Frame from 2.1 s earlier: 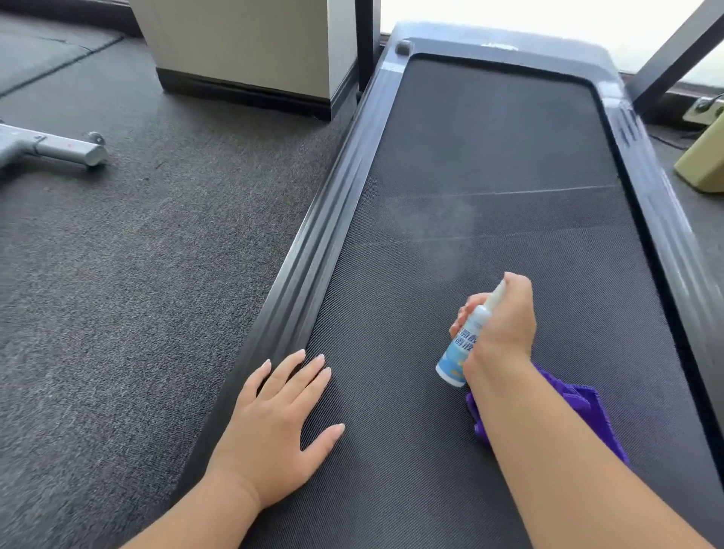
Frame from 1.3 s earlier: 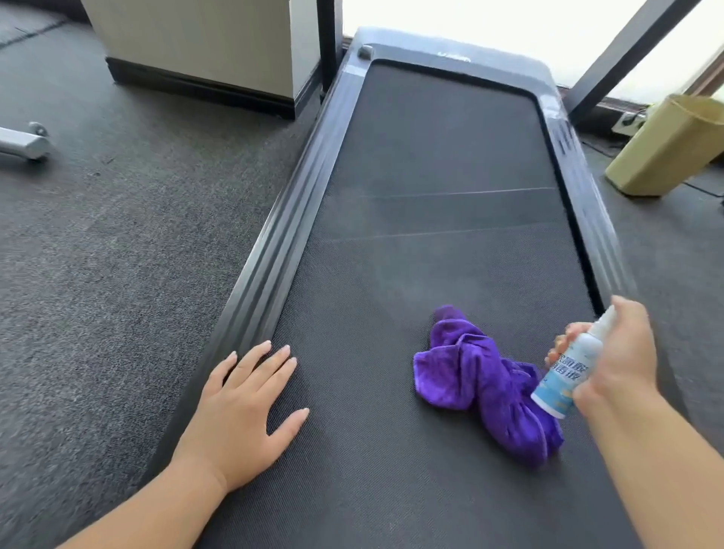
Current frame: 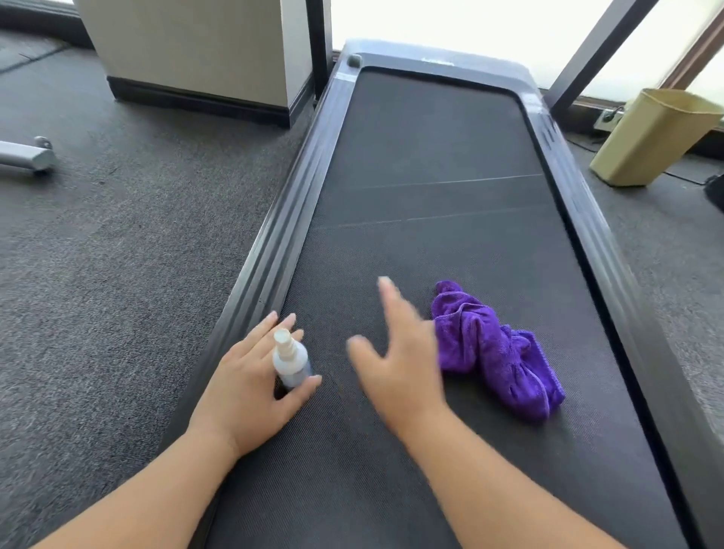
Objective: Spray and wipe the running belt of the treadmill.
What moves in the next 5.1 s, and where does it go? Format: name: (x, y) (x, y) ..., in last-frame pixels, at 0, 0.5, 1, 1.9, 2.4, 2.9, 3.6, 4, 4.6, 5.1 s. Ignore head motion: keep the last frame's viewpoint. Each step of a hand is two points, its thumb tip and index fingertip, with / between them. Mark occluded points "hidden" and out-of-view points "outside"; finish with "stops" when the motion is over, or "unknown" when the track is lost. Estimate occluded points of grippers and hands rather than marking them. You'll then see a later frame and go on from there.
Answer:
small white and blue spray bottle: (291, 360) (292, 365) (298, 371) (295, 370) (292, 364) (290, 360) (286, 357) (281, 358) (276, 359) (277, 351)
purple towel: (494, 351) (485, 335) (498, 267) (388, 262) (568, 321) (413, 305) (470, 327) (580, 338) (576, 344) (576, 338)
left hand: (314, 381)/(302, 335) (315, 378)/(299, 342) (317, 380)/(299, 346) (313, 380)/(296, 347) (313, 378)/(298, 344) (312, 377)/(295, 338) (312, 377)/(295, 344) (313, 377)/(293, 343) (303, 375)/(285, 336) (311, 374)/(291, 336)
right hand: (355, 335)/(385, 281) (447, 336)/(468, 309) (489, 271)/(506, 266) (382, 281)/(376, 258) (562, 335)/(568, 314) (400, 305)/(393, 303) (472, 350)/(469, 336) (585, 368)/(583, 351) (580, 361)/(581, 342) (585, 364)/(585, 345)

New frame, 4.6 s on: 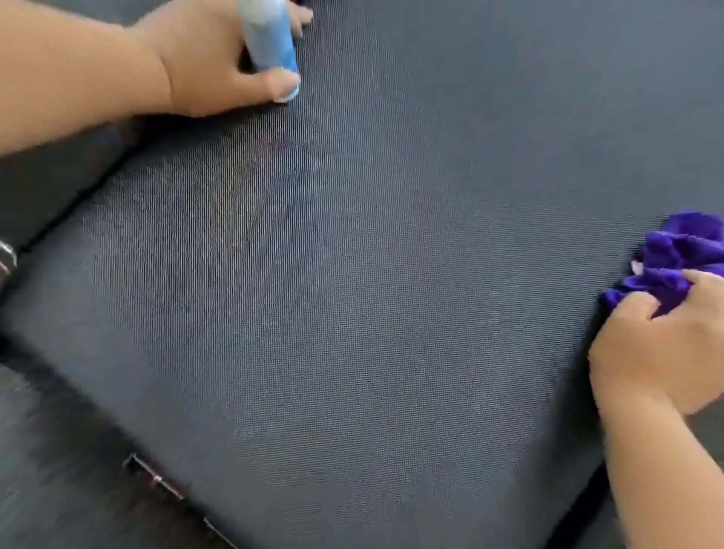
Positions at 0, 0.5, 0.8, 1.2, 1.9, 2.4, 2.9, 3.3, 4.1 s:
small white and blue spray bottle: (269, 40) (270, 18) (272, 21) (274, 20) (260, 102) (264, 180) (271, 188) (256, 195) (253, 188)
purple towel: (673, 266) (676, 271) (571, 213) (382, 148) (598, 358) (449, 284) (372, 170) (591, 309) (383, 176)
left hand: (291, 80)/(300, 24) (296, 77)/(303, 22) (297, 79)/(302, 35) (288, 65)/(309, 19) (275, 158)/(290, 138) (294, 225)/(310, 129) (299, 230)/(319, 152) (291, 231)/(302, 154) (295, 223)/(305, 166)
right hand: (653, 293)/(680, 276) (652, 305)/(676, 289) (549, 203)/(560, 185) (295, 97)/(320, 81) (551, 379)/(586, 357) (407, 231)/(425, 200) (336, 190)/(367, 146) (573, 356)/(596, 319) (319, 153)/(308, 111)

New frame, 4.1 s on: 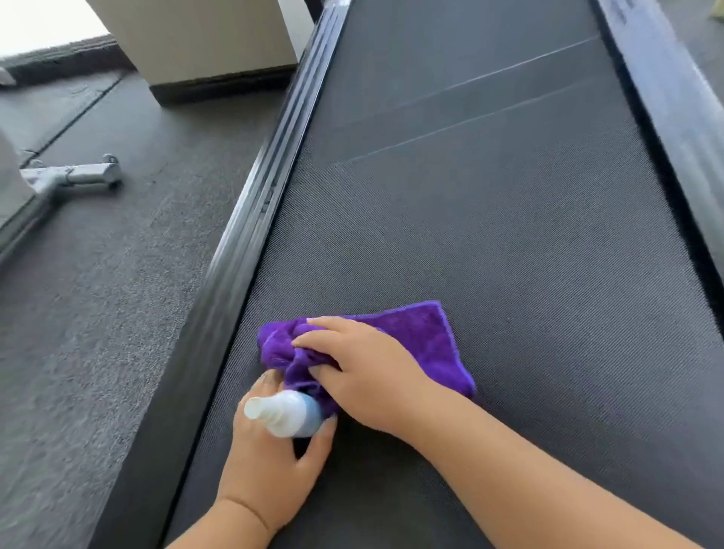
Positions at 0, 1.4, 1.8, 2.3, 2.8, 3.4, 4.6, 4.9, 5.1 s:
small white and blue spray bottle: (287, 413) outside outside outside (147, 546) (151, 542) (140, 545) stops
purple towel: (368, 340) (561, 480) (252, 455) (270, 432) (468, 433) (654, 512) outside outside outside
left hand: (330, 418)/(314, 370) outside outside/(192, 495) outside/(191, 480) outside/(192, 486) outside/(190, 493) stops
right hand: (316, 358)/(295, 337) (553, 503)/(542, 448) (251, 431)/(235, 399) (213, 458)/(210, 420) (477, 469)/(469, 426) (632, 548)/(651, 492) outside outside outside

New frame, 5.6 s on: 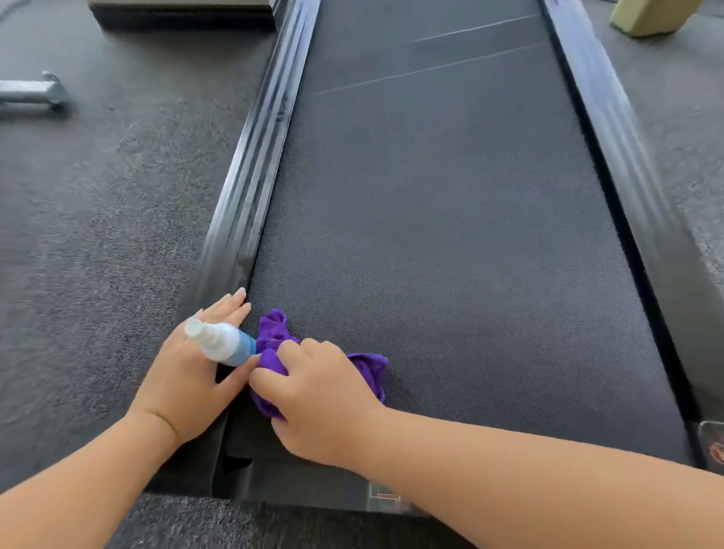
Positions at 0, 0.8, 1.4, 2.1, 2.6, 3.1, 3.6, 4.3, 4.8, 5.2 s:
small white and blue spray bottle: (223, 342) (346, 397) (403, 477) outside outside outside hidden hidden (432, 397) (476, 373)
purple towel: (294, 362) (578, 357) (482, 377) (475, 344) (540, 329) (546, 331) (547, 334) (552, 334) (614, 430) (625, 526)
left hand: (257, 358)/(249, 303) (367, 420)/(314, 360) (435, 517)/(429, 480) (512, 483)/outside outside (662, 533)/outside (404, 503)/outside (310, 475)/(295, 547) (451, 415)/(454, 402) (504, 387)/(488, 362)
right hand: (280, 411)/(270, 379) (614, 395)/(594, 338) (490, 404)/(470, 376) (498, 351)/(487, 324) (560, 337)/(553, 311) (568, 341)/(557, 313) (564, 342)/(556, 314) (562, 343)/(560, 316) (628, 444)/(624, 407) outside/(641, 521)

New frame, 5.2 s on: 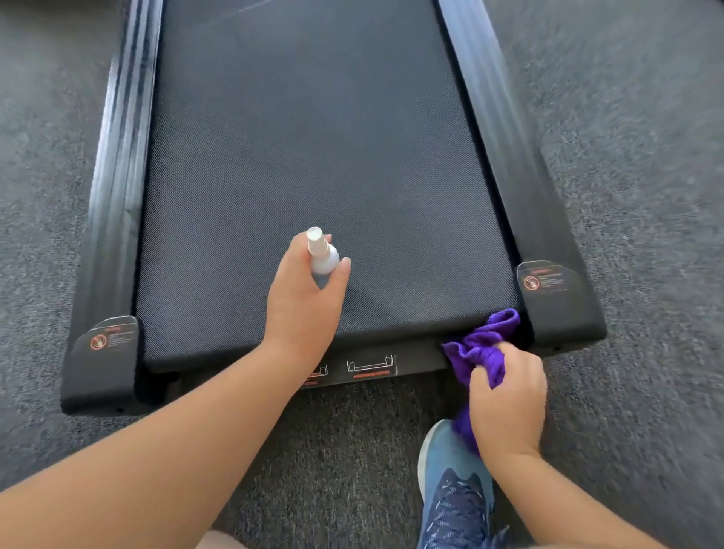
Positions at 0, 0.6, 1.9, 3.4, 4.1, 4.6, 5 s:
small white and blue spray bottle: (322, 254) (272, 240) (279, 241) (270, 237) (271, 241) (269, 236) (273, 244)
purple towel: (480, 357) (388, 364) (231, 402) (442, 273) (343, 269) (396, 270) (373, 252)
left hand: (345, 260)/(332, 244) (295, 252)/(274, 222) (288, 254)/(280, 235) (287, 250)/(271, 238) (288, 251)/(276, 242) (289, 247)/(277, 216) (290, 250)/(274, 220)
right hand: (483, 374)/(491, 350) (392, 391)/(396, 362) (272, 416)/(255, 381) (445, 268)/(461, 228) (363, 299)/(343, 275) (406, 291)/(394, 262) (366, 254)/(363, 237)

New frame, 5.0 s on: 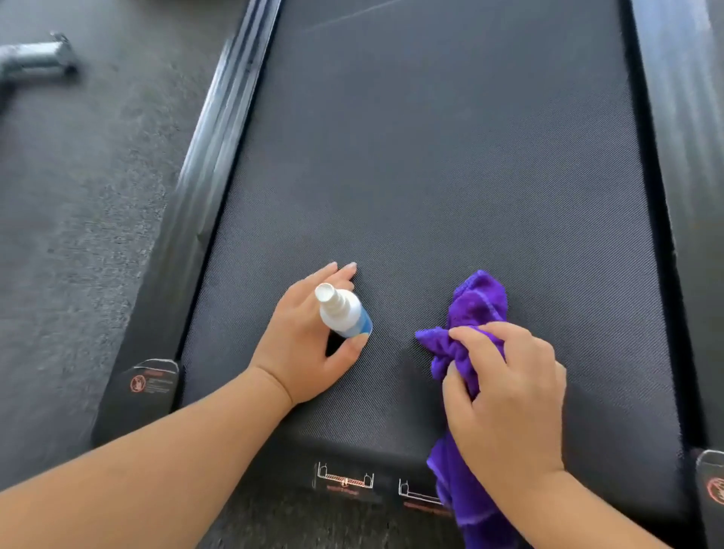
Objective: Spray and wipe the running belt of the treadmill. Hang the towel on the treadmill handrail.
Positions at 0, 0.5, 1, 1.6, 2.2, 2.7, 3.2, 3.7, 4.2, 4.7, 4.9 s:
small white and blue spray bottle: (343, 312) (370, 318) (126, 523) hidden hidden hidden hidden hidden hidden hidden hidden
purple towel: (469, 362) (459, 353) (469, 498) hidden hidden hidden hidden hidden hidden hidden hidden
left hand: (361, 328)/(351, 278) (382, 345)/(365, 289) outside unknown
right hand: (459, 364)/(459, 333) (452, 355)/(463, 322) (478, 421)/(471, 382) unknown

